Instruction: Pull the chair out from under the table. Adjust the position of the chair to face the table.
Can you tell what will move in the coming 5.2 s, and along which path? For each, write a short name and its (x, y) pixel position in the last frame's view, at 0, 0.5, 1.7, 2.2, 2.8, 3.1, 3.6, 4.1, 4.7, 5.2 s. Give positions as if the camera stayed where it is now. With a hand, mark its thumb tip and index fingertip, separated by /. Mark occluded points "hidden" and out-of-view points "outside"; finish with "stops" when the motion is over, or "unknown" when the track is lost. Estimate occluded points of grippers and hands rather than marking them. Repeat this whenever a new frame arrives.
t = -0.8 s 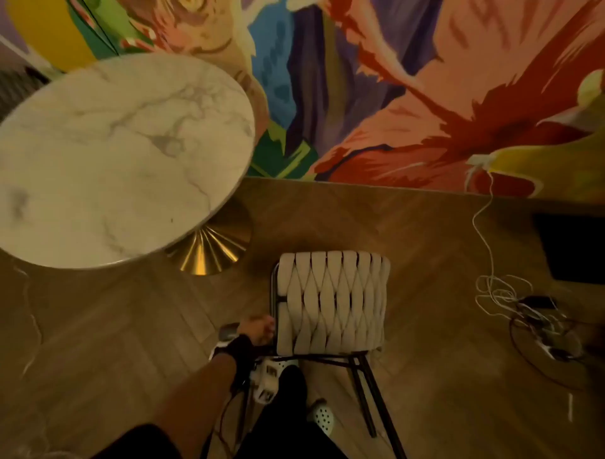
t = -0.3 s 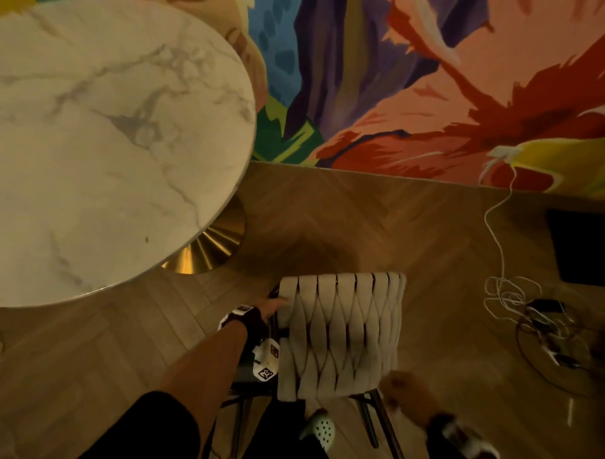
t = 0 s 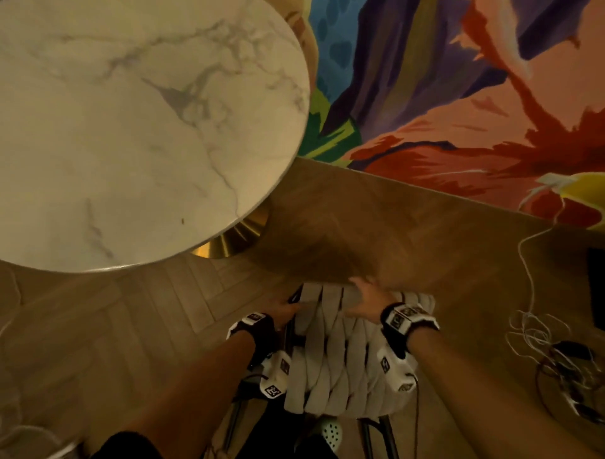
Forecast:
woven-back chair with gray seat: (342, 358) (352, 377) (390, 311) (393, 333) (383, 318) (388, 282) (386, 216) (393, 199) (386, 202) (377, 193)
left hand: (309, 302)/(301, 299) (326, 337)/(318, 321) (199, 451)/outside (250, 408)/(253, 425) (232, 438)/(237, 449) (211, 429)/(214, 439) (195, 370)/(200, 378) (207, 376)/(211, 385) (233, 353)/(239, 365) (275, 299)/(283, 300)
right hand: (340, 314)/(351, 282) (368, 366)/(367, 338) outside/(359, 438) outside (381, 454)/(375, 447) (392, 405)/(386, 401) (391, 329)/(385, 327) (504, 266)/(484, 269) (499, 211)/(501, 228) (491, 205)/(489, 224)

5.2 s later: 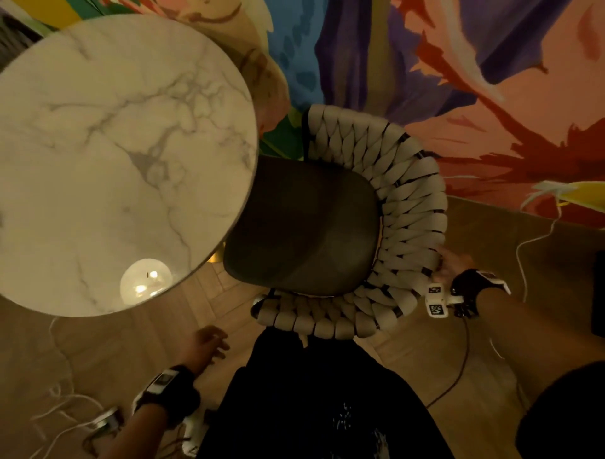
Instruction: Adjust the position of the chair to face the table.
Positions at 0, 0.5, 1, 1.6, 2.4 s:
woven-back chair with gray seat: (336, 225) (332, 220) (330, 219) (326, 216) (324, 227)
left hand: (219, 340)/(226, 342) (289, 330)/(294, 313) (283, 330)/(288, 311) (283, 326)/(284, 310) (274, 328)/(279, 313)
right hand: (432, 247)/(436, 260) (467, 367)/(464, 375) (452, 340)/(438, 345) (409, 284)/(410, 291) (400, 294)/(401, 293)

